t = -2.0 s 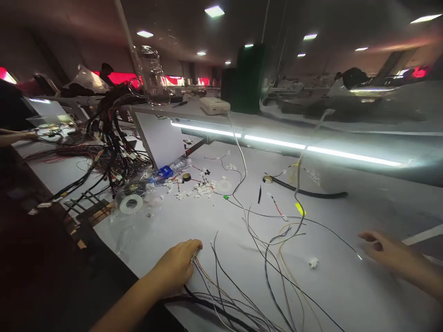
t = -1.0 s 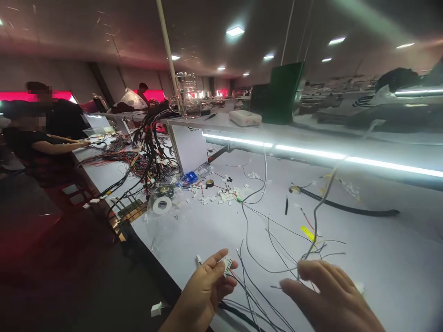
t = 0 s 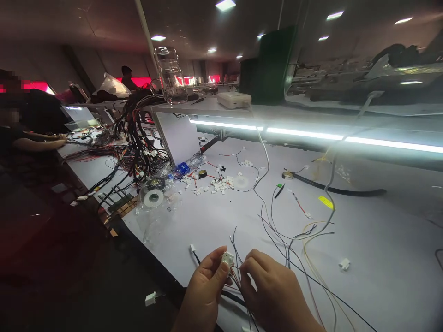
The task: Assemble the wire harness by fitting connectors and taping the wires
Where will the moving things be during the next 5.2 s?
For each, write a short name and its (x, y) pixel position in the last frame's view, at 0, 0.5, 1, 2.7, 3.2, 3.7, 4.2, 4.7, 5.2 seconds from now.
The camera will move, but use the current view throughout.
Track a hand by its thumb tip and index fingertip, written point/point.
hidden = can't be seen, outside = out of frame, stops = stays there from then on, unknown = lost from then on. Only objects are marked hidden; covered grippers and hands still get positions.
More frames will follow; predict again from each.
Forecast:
white multi-pin connector: (228, 261) (232, 264) (234, 265) (213, 256) (207, 251) (207, 254) (204, 265) (203, 262) (206, 262)
multicolored wire harness: (241, 301) (245, 303) (247, 305) (255, 308) (282, 327) (290, 331) (264, 321) (233, 301) (223, 299)
left hand: (226, 263)/(225, 250) (232, 265)/(230, 253) (234, 267)/(232, 254) (217, 261)/(209, 247) (207, 253)/(205, 242) (208, 256)/(206, 245) (203, 266)/(204, 254) (203, 261)/(204, 253) (205, 265)/(208, 267)
right hand: (246, 268)/(248, 281) (251, 269)/(253, 281) (252, 271)/(253, 280) (258, 268)/(253, 274) unknown

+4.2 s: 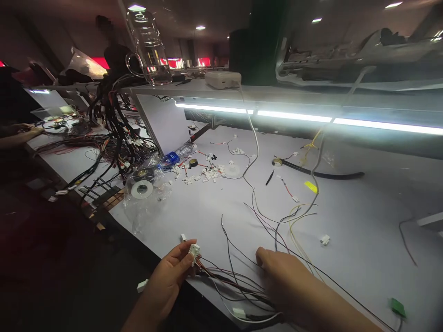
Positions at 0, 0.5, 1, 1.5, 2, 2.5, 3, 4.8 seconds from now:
white multi-pin connector: (195, 251) (194, 248) (197, 248) (199, 249) (202, 249) (204, 240) (209, 232) (214, 211)
multicolored wire harness: (253, 295) (224, 281) (214, 281) (213, 277) (215, 282) (242, 290) (258, 295) (295, 306)
left hand: (194, 252)/(195, 241) (194, 248)/(195, 240) (196, 252)/(199, 252) (197, 252)/(196, 240) (202, 256)/(201, 240) (200, 249)/(210, 233) (206, 237)/(211, 220) (221, 224)/(222, 217)
right hand: (277, 278)/(264, 271) (210, 243)/(203, 246) (210, 253)/(208, 259) (215, 253)/(218, 261) (215, 253)/(215, 263) (207, 242)/(208, 251) (220, 239)/(211, 255) outside

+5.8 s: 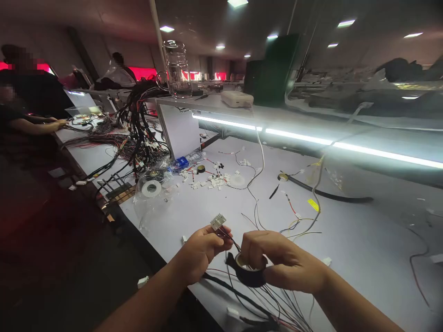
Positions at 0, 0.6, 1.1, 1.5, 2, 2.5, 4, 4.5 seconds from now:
white multi-pin connector: (218, 222) (219, 225) (219, 233) (212, 224) (212, 216) (212, 212) (216, 227) (222, 224)
black tape roll: (251, 270) (246, 235) (234, 240) (215, 254) (218, 245) (230, 252) (251, 258) (258, 257)
multicolored wire harness: (267, 314) (268, 316) (266, 313) (215, 281) (239, 288) (277, 309) (251, 316) (257, 313)
left hand: (223, 245)/(230, 233) (228, 238)/(231, 236) (228, 242)/(230, 238) (221, 229)/(221, 233) (218, 221)/(222, 223) (220, 218)/(223, 218) (238, 245)/(246, 251) (244, 249)/(253, 252)
right hand: (257, 266)/(265, 273) (248, 245)/(249, 231) (231, 231)/(223, 224) (227, 250)/(216, 236) (231, 245)/(227, 229) (243, 253)/(235, 232) (252, 260)/(250, 252) (253, 257)/(251, 249)

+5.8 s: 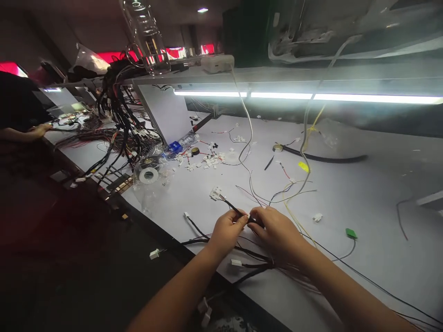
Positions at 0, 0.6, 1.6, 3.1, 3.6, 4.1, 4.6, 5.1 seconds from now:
green connector: (352, 234) (352, 234) (352, 234) (183, 196) (179, 208) (215, 219) (214, 222) (203, 240)
black tape roll: (258, 222) hidden (376, 259) stops
multicolored wire harness: (269, 263) (255, 254) (275, 262) (255, 252) (236, 250) (242, 251) (250, 259) (277, 254)
left hand: (249, 218)/(250, 219) (247, 212)/(244, 215) (223, 226)/(226, 232) (179, 202)/(183, 201) (170, 207)/(173, 201) (207, 214)/(207, 209) (210, 220)/(209, 215) (205, 235)/(200, 231)
right hand: (252, 223)/(251, 220) (238, 274)/(254, 287) (314, 231)/(307, 231) (214, 228)/(205, 222) (215, 201)/(208, 203) (219, 211)/(217, 216) (217, 220)/(218, 225) (210, 246)/(207, 248)

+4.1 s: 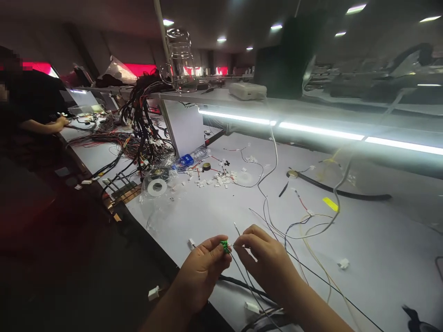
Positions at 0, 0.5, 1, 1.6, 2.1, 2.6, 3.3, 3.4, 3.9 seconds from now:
green connector: (225, 246) (226, 251) (219, 273) (223, 273) (222, 263) (207, 252) (217, 255) stops
multicolored wire harness: (270, 306) (280, 320) (316, 319) (311, 317) (294, 319) (276, 304) (272, 319) (271, 320) (270, 326)
left hand: (225, 246)/(223, 239) (230, 255)/(226, 247) (224, 276)/(215, 266) (227, 276)/(218, 264) (222, 267)/(220, 258) (208, 253)/(209, 244) (216, 258)/(217, 249) stops
right hand: (241, 246)/(238, 251) (237, 256)/(237, 263) (230, 292)/(226, 294) (233, 286)/(232, 297) (232, 270)/(229, 280) (234, 233)/(232, 236) (233, 259)/(232, 266) (233, 259)/(233, 268) (231, 266)/(230, 269)

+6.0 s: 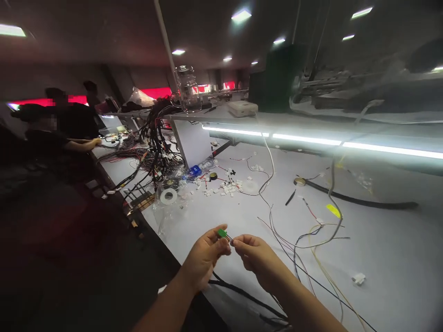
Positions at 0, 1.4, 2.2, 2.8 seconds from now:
green connector: (222, 233) (232, 230) (231, 230) (226, 229)
black tape roll: hidden (281, 257) (239, 245) (252, 239)
multicolored wire harness: (277, 314) (306, 328) (282, 307) (279, 307)
left hand: (227, 239)/(229, 232) (240, 236)/(240, 231) (239, 234)/(239, 234) (234, 231)/(238, 235)
right hand: (234, 242)/(238, 250) (306, 266)/(311, 276) (245, 236)/(238, 231) (248, 240)/(247, 238)

